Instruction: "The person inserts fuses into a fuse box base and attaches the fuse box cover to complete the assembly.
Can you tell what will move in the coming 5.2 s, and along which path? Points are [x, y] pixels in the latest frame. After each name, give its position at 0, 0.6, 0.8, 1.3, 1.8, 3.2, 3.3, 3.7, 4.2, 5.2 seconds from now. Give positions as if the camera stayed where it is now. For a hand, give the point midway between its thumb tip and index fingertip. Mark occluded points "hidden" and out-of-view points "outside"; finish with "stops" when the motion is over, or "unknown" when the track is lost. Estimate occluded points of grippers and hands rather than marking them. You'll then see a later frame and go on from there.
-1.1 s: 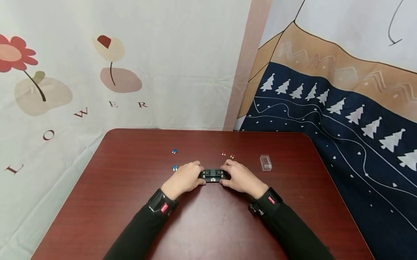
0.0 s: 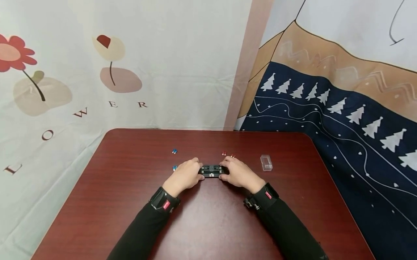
red blade fuse: [233, 156] [233, 156] [232, 157] [232, 156] [233, 156] [215, 165] [215, 165] hidden hidden hidden
right hand: [220, 172] [236, 155] [235, 154] [235, 154] [235, 155] [217, 165] stops

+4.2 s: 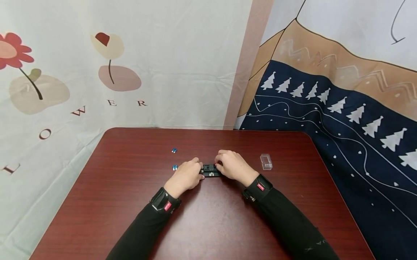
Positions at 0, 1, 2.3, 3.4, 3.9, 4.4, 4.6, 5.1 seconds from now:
red blade fuse: hidden hidden hidden [223, 153] [224, 153] [224, 153] [224, 153] [218, 160]
right hand: [216, 166] [217, 167] [218, 164] [226, 150] [225, 151] [225, 152] [225, 153] [219, 160]

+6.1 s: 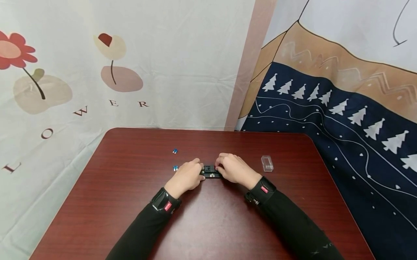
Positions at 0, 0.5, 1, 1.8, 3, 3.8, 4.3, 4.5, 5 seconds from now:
left hand: [204, 175] [204, 174] [205, 174] [205, 175] [205, 175] [188, 157] [176, 147] [176, 149] [175, 150]

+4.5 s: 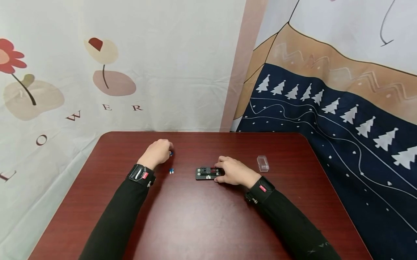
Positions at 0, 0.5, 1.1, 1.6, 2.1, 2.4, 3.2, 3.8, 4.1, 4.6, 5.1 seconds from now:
blue blade fuse: [171, 153] [171, 153] [171, 154] [182, 155] [197, 161] [203, 165] [204, 167] stops
left hand: [171, 151] [170, 153] [169, 153] [181, 156] [196, 162] [202, 166] [202, 168] stops

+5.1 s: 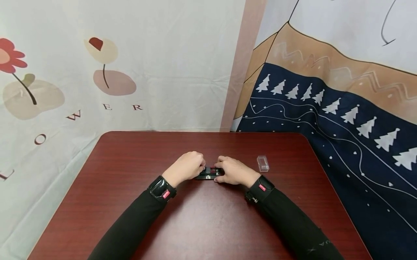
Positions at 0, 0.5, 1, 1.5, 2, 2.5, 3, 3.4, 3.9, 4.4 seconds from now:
blue blade fuse: [171, 171] [171, 171] [171, 171] [172, 171] [172, 170] [174, 171] [177, 168] [185, 166] [197, 167] [204, 169]
left hand: [203, 169] [196, 166] [175, 164] [171, 171] [170, 172] [170, 172] [174, 170] [182, 168] [194, 169] [203, 171]

